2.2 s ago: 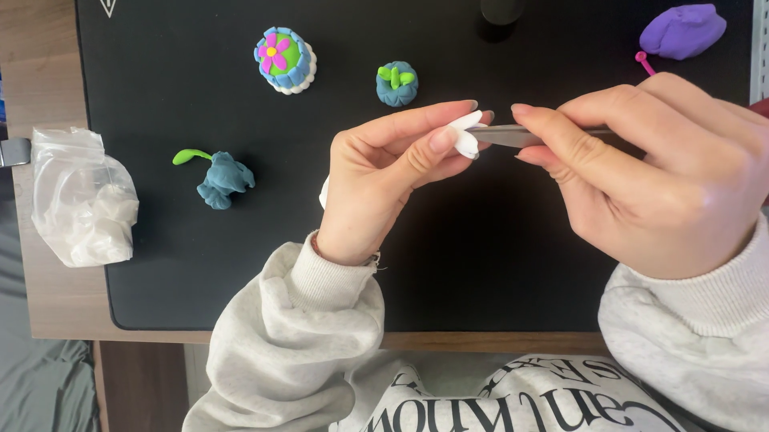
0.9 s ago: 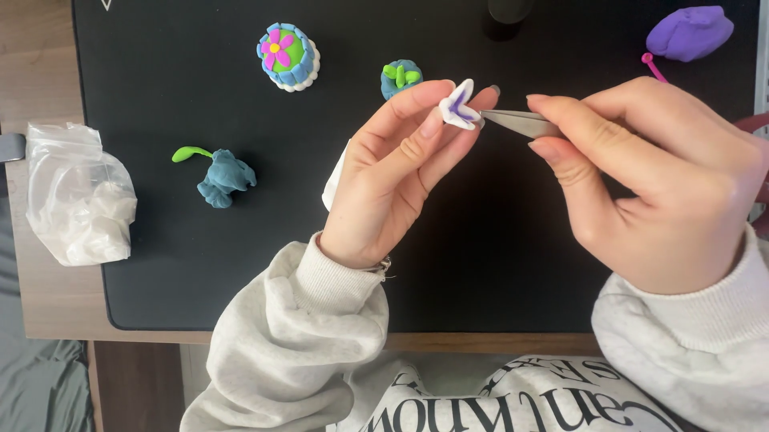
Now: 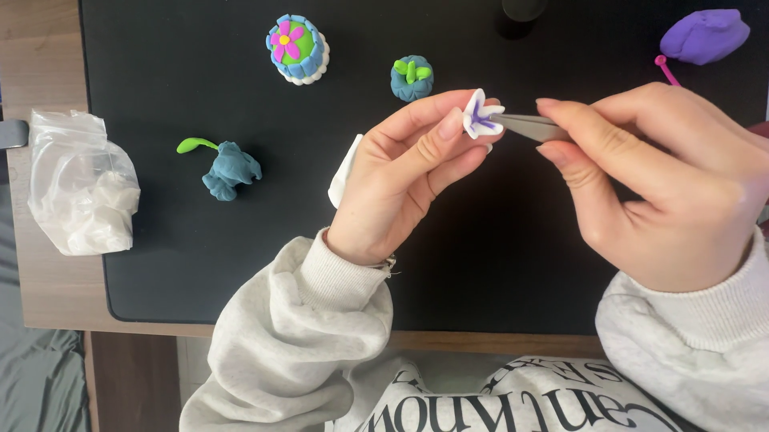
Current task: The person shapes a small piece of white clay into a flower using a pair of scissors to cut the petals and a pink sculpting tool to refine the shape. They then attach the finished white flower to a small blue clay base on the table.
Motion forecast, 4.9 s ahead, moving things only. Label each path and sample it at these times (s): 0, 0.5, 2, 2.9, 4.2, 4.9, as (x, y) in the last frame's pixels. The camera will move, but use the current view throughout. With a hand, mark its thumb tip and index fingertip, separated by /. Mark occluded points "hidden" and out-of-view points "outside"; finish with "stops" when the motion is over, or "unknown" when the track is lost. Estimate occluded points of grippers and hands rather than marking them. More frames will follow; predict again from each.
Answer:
white and purple clay flower: (481, 116) (486, 128) (485, 132) (486, 129) (470, 127) (478, 137)
red-handled scissors: (562, 130) (558, 141) (587, 129) (575, 140) (551, 139) (586, 147)
left hand: (454, 126)/(477, 95) (464, 132)/(489, 107) (462, 128)/(491, 103) (460, 128)/(496, 106) (445, 123)/(466, 101) (451, 128)/(476, 116)
right hand: (551, 126)/(551, 102) (549, 125)/(545, 110) (577, 126)/(568, 96) (560, 133)/(557, 110) (541, 117)/(539, 110) (534, 119)/(529, 116)

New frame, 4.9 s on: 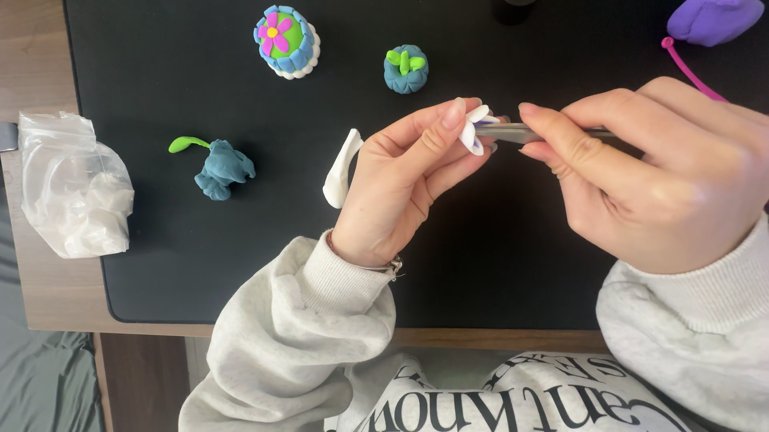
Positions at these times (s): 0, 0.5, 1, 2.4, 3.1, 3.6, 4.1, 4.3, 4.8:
white and purple clay flower: (476, 128) (463, 124) (430, 124) (501, 143) (500, 131) (494, 132) (482, 138) (486, 131) (456, 50)
red-handled scissors: (589, 136) (608, 111) (529, 160) (565, 185) stops
left hand: (447, 120)/(474, 106) (435, 100)/(476, 95) (409, 88)/(431, 122) (482, 145)/(491, 125) (496, 163)/(493, 119) (471, 136)/(489, 115) (473, 144)/(471, 117) (460, 132)/(463, 104) (402, 117)/(410, 66)
right hand: (534, 108)/(529, 104) (582, 110)/(590, 77) (514, 163)/(513, 149) (515, 123)/(520, 120) (513, 132)/(518, 114) (542, 110)/(516, 105) (473, 168)/(485, 124) (472, 150)/(490, 119) (453, 76)/(452, 42)

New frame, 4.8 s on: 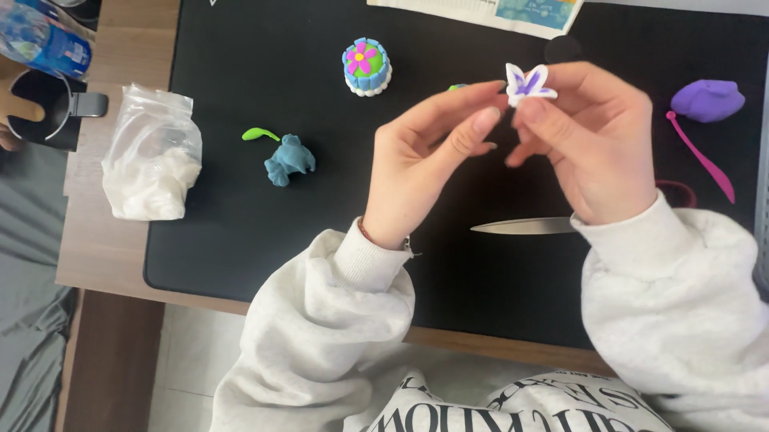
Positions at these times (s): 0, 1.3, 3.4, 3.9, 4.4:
white and purple clay flower: (527, 86) (467, 111) (548, 128) (560, 166) (549, 173)
left hand: (489, 123)/(496, 90) (453, 119)/(465, 128) (519, 157)/(534, 109) (566, 186)/(570, 154) (541, 199)/(536, 155)
right hand: (523, 104)/(523, 81) (603, 187)/(601, 175) unknown

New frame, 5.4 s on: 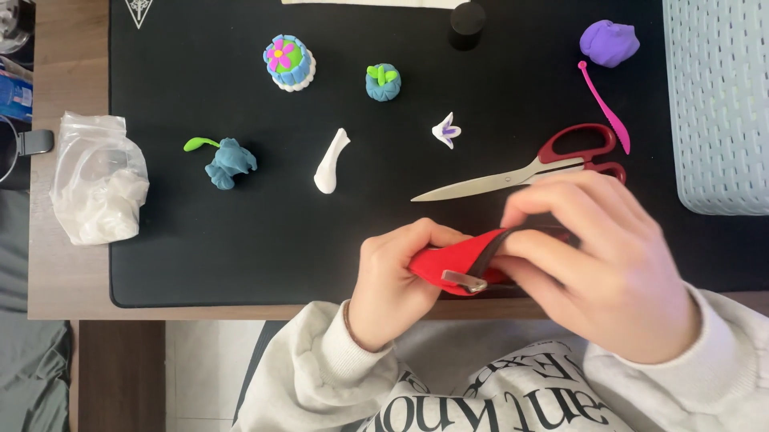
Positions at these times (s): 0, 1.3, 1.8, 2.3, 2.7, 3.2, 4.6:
white and purple clay flower: (446, 130) (446, 130) (445, 132) (425, 108) (432, 116) (430, 121) (441, 132)
pink sculpting tool with angled flat end: hidden hidden (663, 89) (563, 79) (529, 141) (520, 151) (538, 145)
left hand: (462, 261)/(467, 254) (464, 161)/(444, 94) (449, 142)/(447, 115) (413, 118)/(427, 90) (415, 124)/(427, 89) (426, 141)/(422, 104) (433, 142)/(433, 113)

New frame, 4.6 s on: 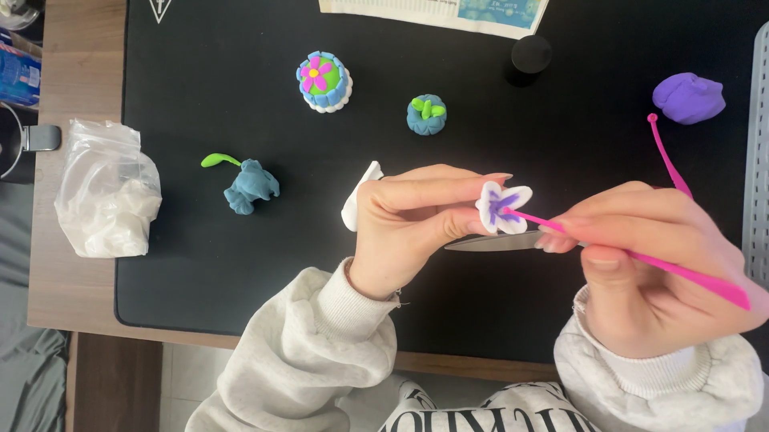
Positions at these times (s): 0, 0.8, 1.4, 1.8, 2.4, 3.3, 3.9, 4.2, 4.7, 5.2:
white and purple clay flower: (501, 208) (508, 210) (512, 205) (513, 194) (510, 192) (515, 197) (515, 196) (517, 199) (515, 203) (519, 212)
pink sculpting tool with angled flat end: (625, 252) (617, 260) (620, 252) (613, 236) (614, 229) (623, 233) (617, 233) (622, 236) (633, 246) (633, 259)
left hand: (492, 220)/(496, 187) (492, 222)/(499, 192) (496, 221)/(504, 188) (498, 208)/(508, 173) (492, 200)/(505, 170) (493, 203)/(512, 170) (492, 202)/(510, 172) (496, 204)/(514, 174) (498, 210)/(511, 176) (499, 216)/(514, 188)
right hand: (594, 240)/(575, 225) (568, 226)/(567, 226) (576, 216)/(575, 217) (569, 203)/(568, 202) (567, 196)/(565, 201) (580, 202)/(576, 208) (571, 205)/(568, 204) (575, 208)/(571, 207) (591, 214)/(582, 217) (584, 227)/(577, 226)

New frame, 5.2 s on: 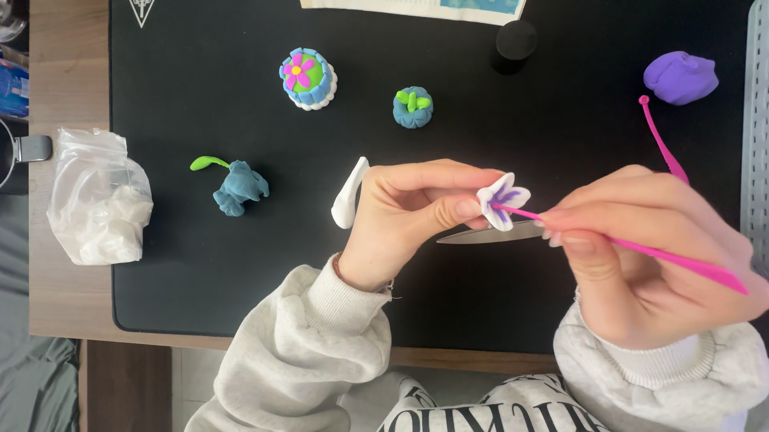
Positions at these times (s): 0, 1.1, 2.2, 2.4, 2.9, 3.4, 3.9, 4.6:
white and purple clay flower: (501, 200) (499, 196) (459, 160) (434, 147) (423, 159) (424, 85) (397, 86) (399, 82)
pink sculpting tool with angled flat end: (621, 244) (607, 242) (630, 128) (556, 151) (557, 163) stops
left hand: (481, 206)/(496, 176) (481, 203)/(495, 177) (430, 165)/(463, 145) (413, 159)/(425, 171) (400, 160)/(435, 174) (339, 112)/(409, 116) (330, 120)/(338, 111) (386, 124)/(367, 94)
right hand: (567, 213)/(561, 212) (559, 200)/(558, 207) (585, 133)/(540, 165) (530, 156)/(525, 152) (432, 202)/(434, 150) (413, 116)/(418, 59) (392, 108)/(385, 57) (403, 98)/(398, 77)

